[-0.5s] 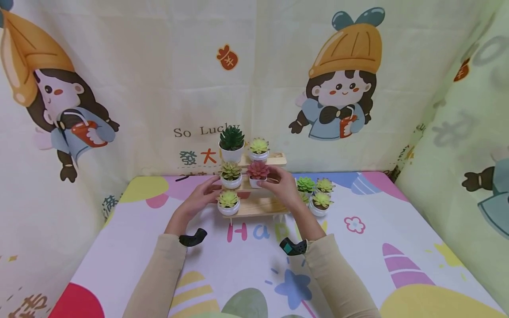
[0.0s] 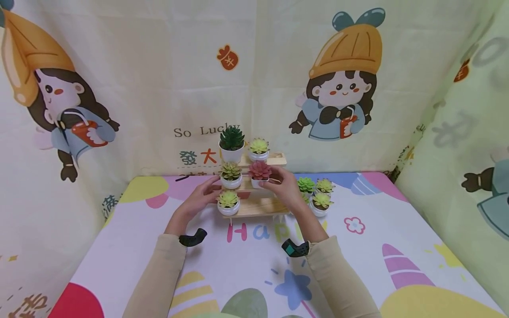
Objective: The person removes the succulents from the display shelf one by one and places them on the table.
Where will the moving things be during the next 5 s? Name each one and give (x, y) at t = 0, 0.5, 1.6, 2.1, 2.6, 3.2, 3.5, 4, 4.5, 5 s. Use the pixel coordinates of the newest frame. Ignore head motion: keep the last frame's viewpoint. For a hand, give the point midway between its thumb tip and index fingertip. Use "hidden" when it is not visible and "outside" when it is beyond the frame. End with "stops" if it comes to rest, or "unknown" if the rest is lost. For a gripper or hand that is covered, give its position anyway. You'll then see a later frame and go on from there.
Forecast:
red succulent in white pot: (259, 174) (263, 175) (270, 176) (273, 176) (277, 176) (282, 177) (284, 178) (289, 177) (292, 177) (296, 178)
right hand: (261, 174) (265, 175) (272, 175) (275, 177) (280, 177) (284, 177) (286, 177) (292, 178) (295, 179) (298, 179)

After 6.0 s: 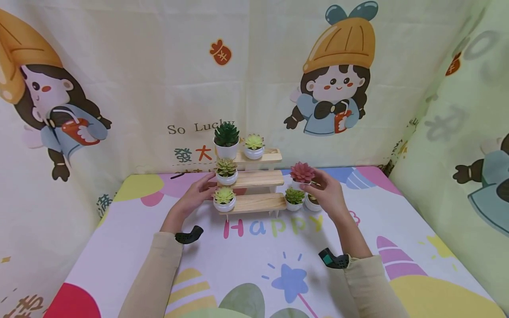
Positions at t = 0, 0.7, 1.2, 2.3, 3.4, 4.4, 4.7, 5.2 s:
red succulent in white pot: (301, 176) (310, 178) (314, 180) (323, 182) (332, 182) (339, 184) (340, 185) (341, 188)
right hand: (305, 177) (313, 179) (318, 181) (327, 183) (337, 184) (345, 184) (345, 186) (346, 189)

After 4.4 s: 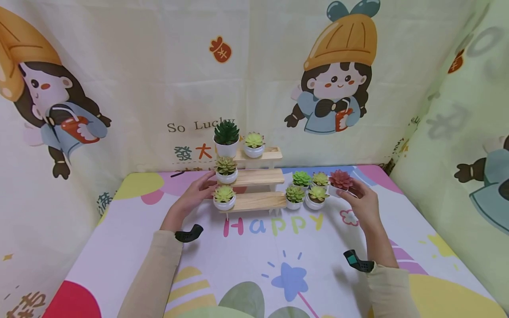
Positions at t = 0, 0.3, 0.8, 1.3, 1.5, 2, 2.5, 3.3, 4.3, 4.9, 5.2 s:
red succulent in white pot: (340, 183) (340, 184) (342, 187) (341, 191) (340, 193) stops
right hand: (346, 183) (346, 185) (347, 188) (346, 192) (346, 193) (345, 197) (344, 198) (345, 195) (350, 185) (349, 181) (345, 179)

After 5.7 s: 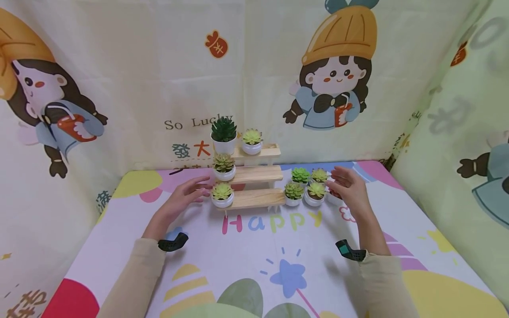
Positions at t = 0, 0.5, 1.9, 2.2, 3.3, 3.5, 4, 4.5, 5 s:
light green succulent in white pot: (223, 195) (223, 195) (223, 195) (223, 195) (223, 195) (222, 196) (218, 197) (209, 198) (204, 199)
left hand: (206, 184) (206, 192) (213, 196) (214, 196) (217, 197) (217, 198) (214, 198) (206, 198) (201, 199)
right hand: (331, 174) (316, 173) (283, 169) (278, 170) (274, 171) stops

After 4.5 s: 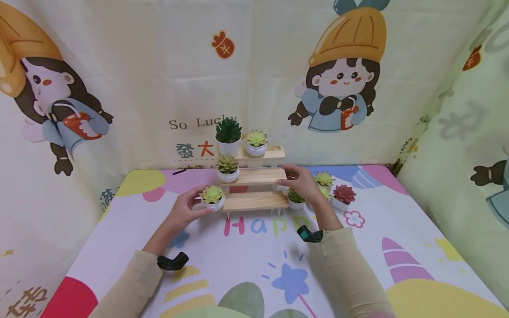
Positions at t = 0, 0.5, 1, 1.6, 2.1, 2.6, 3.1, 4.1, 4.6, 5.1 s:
light green succulent in white pot: (212, 199) (207, 200) (206, 202) (207, 205) (207, 206) stops
left hand: (209, 199) (204, 200) (202, 203) (203, 206) (203, 207) (202, 208) (201, 209) (207, 197) (211, 186) (216, 178)

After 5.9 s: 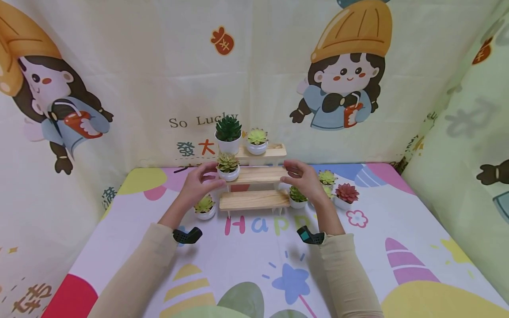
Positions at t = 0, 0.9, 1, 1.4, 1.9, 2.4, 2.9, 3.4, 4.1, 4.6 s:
olive green succulent in white pot: (228, 167) (229, 167) (229, 167) (229, 168) (229, 169) (224, 168) (219, 169) (213, 170) (206, 171) (203, 172)
left hand: (220, 172) (223, 171) (223, 171) (224, 172) (224, 172) (220, 171) (214, 171) (208, 172) (201, 173) (199, 175)

